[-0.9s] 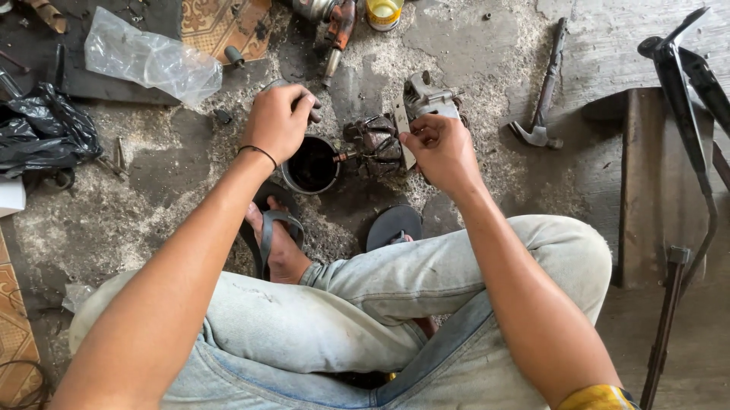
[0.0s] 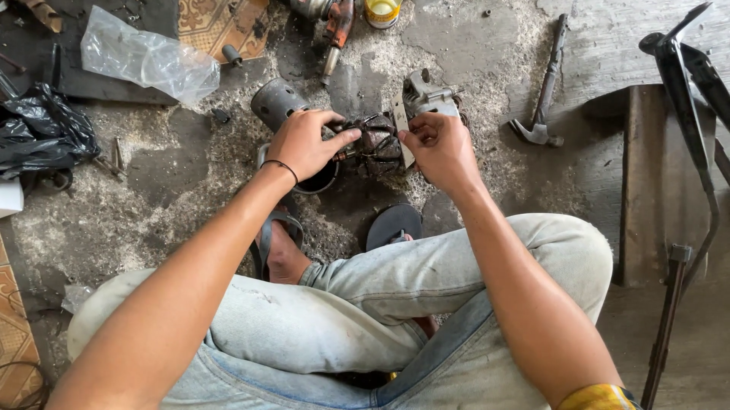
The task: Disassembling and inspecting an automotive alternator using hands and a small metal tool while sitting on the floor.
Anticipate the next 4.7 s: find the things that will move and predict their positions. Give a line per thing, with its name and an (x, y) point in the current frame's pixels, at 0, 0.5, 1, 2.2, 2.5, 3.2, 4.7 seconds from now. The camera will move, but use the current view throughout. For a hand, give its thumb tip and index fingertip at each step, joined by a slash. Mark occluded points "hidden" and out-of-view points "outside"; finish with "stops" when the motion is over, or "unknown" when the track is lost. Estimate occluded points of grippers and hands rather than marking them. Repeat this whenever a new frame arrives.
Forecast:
flat metal blade tool: (404, 134) (403, 133) (402, 134) (409, 140) (407, 139) (404, 144) (412, 148)
left hand: (352, 135)/(340, 124) (363, 161)/(337, 114) (365, 165)/(342, 116) (363, 155)/(347, 120) (364, 157)/(353, 129) (363, 156)/(353, 131) (369, 157)/(358, 132)
right hand: (407, 137)/(409, 133) (407, 136)/(411, 132) (404, 141)/(407, 139) (413, 147)/(415, 146) (411, 144)/(410, 144) (411, 149)/(409, 148) (413, 152)/(413, 156)

